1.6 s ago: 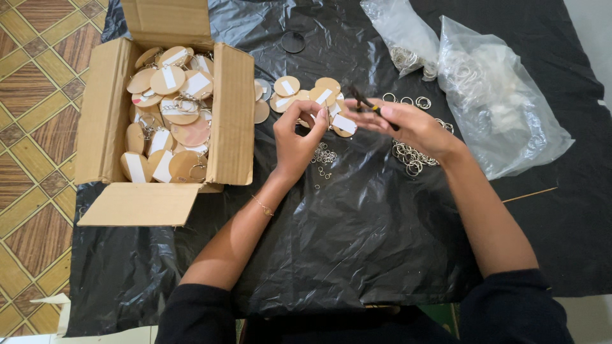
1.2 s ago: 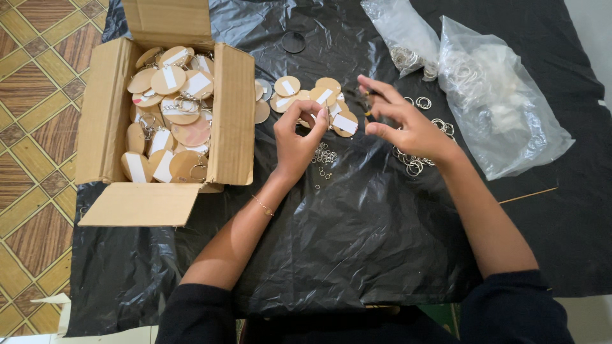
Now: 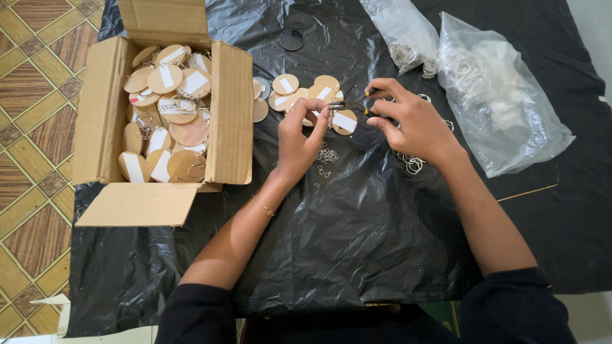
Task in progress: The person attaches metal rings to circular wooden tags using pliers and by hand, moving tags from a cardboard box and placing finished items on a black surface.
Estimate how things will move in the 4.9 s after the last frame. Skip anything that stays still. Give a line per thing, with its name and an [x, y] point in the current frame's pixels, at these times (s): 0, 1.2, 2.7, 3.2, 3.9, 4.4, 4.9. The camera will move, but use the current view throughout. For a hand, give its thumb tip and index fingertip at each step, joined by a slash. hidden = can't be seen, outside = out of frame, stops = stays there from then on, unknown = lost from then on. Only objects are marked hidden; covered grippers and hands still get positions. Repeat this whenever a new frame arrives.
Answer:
black pliers with yellow trim: [355, 106] [356, 111] [385, 81] [394, 73] [385, 100] [372, 108] [365, 106]
left hand: [326, 110]/[325, 108] [328, 111]/[327, 110] [335, 97]/[330, 95] [122, 123]/[129, 127] [198, 91]/[199, 99] [304, 141]/[306, 141] [311, 137]/[305, 136]
right hand: [368, 121]/[380, 119] [367, 128]/[379, 125] [393, 103]/[397, 111] [403, 95]/[404, 112] [385, 109]/[389, 126] [372, 121]/[384, 126] [365, 126]/[380, 129]

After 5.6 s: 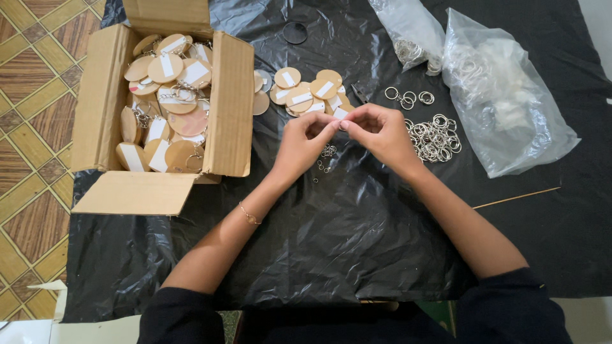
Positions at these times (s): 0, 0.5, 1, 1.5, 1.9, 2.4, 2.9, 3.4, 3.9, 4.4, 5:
round wooden tag with white label: [315, 108] [314, 110] [322, 113] [334, 119] [330, 119] [330, 121] [330, 127] stops
small metal jump ring: [339, 124] [345, 129] [342, 122] [349, 116] [348, 115] [346, 116] [346, 124] [346, 128] [347, 129] [346, 125] [345, 124]
left hand: [340, 124]/[340, 120] [307, 114]/[302, 88] [334, 119]/[338, 102] [347, 130]/[338, 104] [337, 117]/[329, 100] [337, 116]/[328, 106] [338, 121]/[328, 113] [342, 127]/[330, 114] [348, 133]/[342, 117] [347, 134]/[346, 123] [338, 121]/[342, 116]
right hand: [345, 126]/[345, 120] [343, 130]/[350, 123] [344, 121]/[345, 117] [353, 114]/[352, 109] [351, 113]/[350, 110] [350, 116]/[349, 112] [347, 127]/[350, 118] [349, 130]/[350, 125] [351, 136]/[351, 120] [350, 130]/[350, 118] [351, 126]/[351, 121]

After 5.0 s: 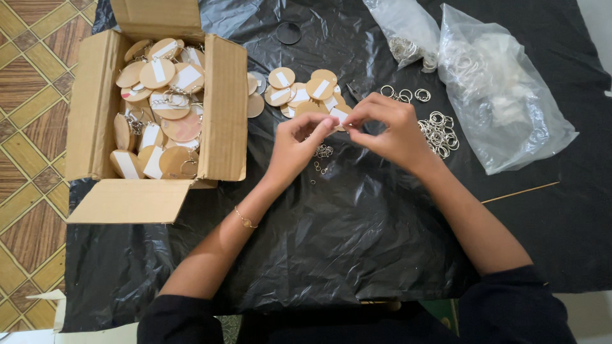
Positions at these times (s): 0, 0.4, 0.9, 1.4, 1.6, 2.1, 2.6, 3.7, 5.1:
black pliers with yellow trim: [355, 95] [355, 95] [355, 95] [355, 95] [355, 95] [355, 95] [355, 95] [355, 95] [372, 106]
round wooden tag with white label: [325, 127] [325, 132] [321, 131] [318, 126] [318, 127] [316, 123] [329, 134] [339, 139] [320, 125]
metal key ring with chain: hidden hidden hidden hidden [402, 133] [414, 116] [367, 119] [352, 128] hidden
small metal jump ring: [339, 124] [340, 130] [333, 125] [329, 119] [329, 122] [328, 116] [340, 125] [344, 127] [324, 112]
left hand: [333, 122]/[337, 117] [342, 131]/[343, 125] [335, 131]/[331, 127] [330, 124]/[328, 121] [330, 124]/[327, 121] [330, 119]/[328, 117] [340, 127]/[337, 126] [345, 132]/[343, 132] [327, 115]/[326, 114]
right hand: [346, 127]/[346, 121] [344, 130]/[341, 128] [389, 104]/[387, 98] [405, 136]/[405, 126] [406, 137]/[410, 121] [418, 120]/[416, 115] [371, 116]/[381, 108] [348, 129]/[362, 126] [368, 121]/[386, 127]

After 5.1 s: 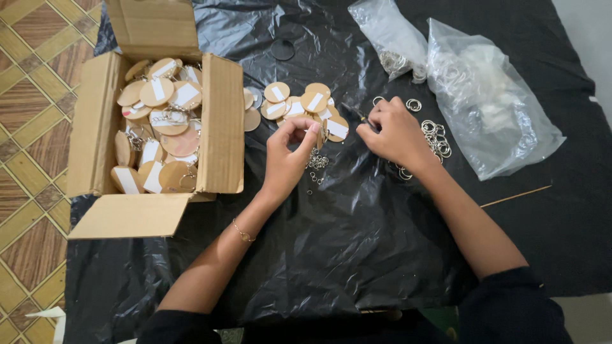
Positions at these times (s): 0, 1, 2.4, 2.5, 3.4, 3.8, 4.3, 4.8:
black pliers with yellow trim: [362, 118] [338, 116] [332, 120] [332, 120] [337, 119] [349, 105] [337, 112] [336, 114]
round wooden tag with white label: [315, 137] [306, 129] [301, 128] [301, 129] [301, 130] [258, 107] [117, 118] [124, 123]
small metal jump ring: [318, 124] [309, 115] [307, 123] [307, 123] [310, 122] hidden hidden hidden
left hand: [321, 127]/[320, 125] [308, 116]/[308, 117] [321, 127]/[312, 115] [321, 127]/[313, 116] [321, 126]/[314, 114] [276, 101]/[272, 93] [108, 121]/[117, 112] [84, 92]/[89, 90]
right hand: [362, 131]/[380, 137] [348, 133]/[358, 137] [346, 130]/[360, 133] [346, 131]/[360, 134] [350, 124]/[363, 131] [367, 105]/[377, 127] [356, 112]/[359, 128] [354, 113]/[361, 133]

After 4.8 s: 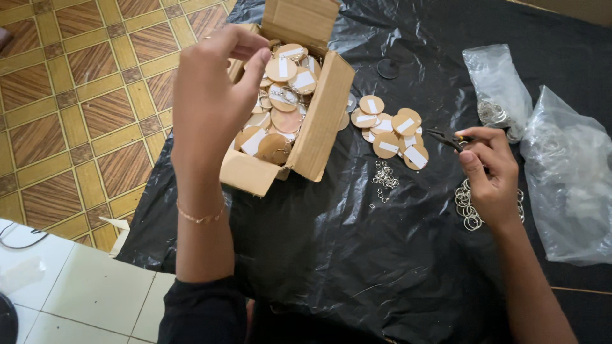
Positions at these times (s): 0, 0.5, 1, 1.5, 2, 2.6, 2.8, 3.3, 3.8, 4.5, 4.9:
round wooden tag with white label: [256, 87] [258, 93] [260, 99] stops
small metal jump ring: hidden hidden hidden hidden [405, 167] [392, 164] [393, 170] [405, 171] stops
left hand: [268, 51]/[270, 51] [384, 108]/[381, 110] [386, 171]/[391, 167] [384, 172]/[384, 169] [407, 169]/[415, 160] [388, 163]/[394, 163] [384, 168]/[390, 167] [398, 176]/[399, 175] stops
right hand: [465, 149]/[460, 169] [457, 152]/[457, 169] [450, 162]/[459, 162] [440, 165]/[453, 162] [405, 174]/[406, 164] [399, 187]/[398, 182] [407, 180]/[403, 173] [409, 173]/[410, 164] [410, 172]/[417, 161] [412, 173]/[419, 164] [411, 174]/[418, 166]

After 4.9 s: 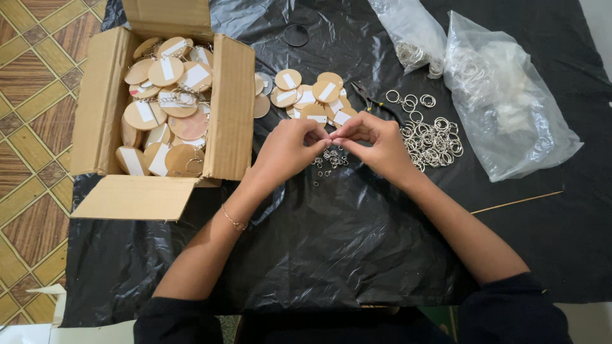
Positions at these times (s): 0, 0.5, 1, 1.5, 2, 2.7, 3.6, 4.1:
left hand: [327, 146]/[327, 144] [326, 150]/[326, 147] [324, 142]/[325, 140] [330, 140]/[331, 139] [329, 137]/[329, 135] [315, 152]/[315, 151] [325, 138]/[326, 142] [312, 123]/[303, 109]
right hand: [335, 143]/[338, 133] [334, 150]/[332, 144] [334, 145]/[329, 135] [333, 147]/[331, 136] [338, 139]/[335, 134] [333, 168]/[332, 145] [336, 148]/[336, 140] [340, 138]/[335, 131]

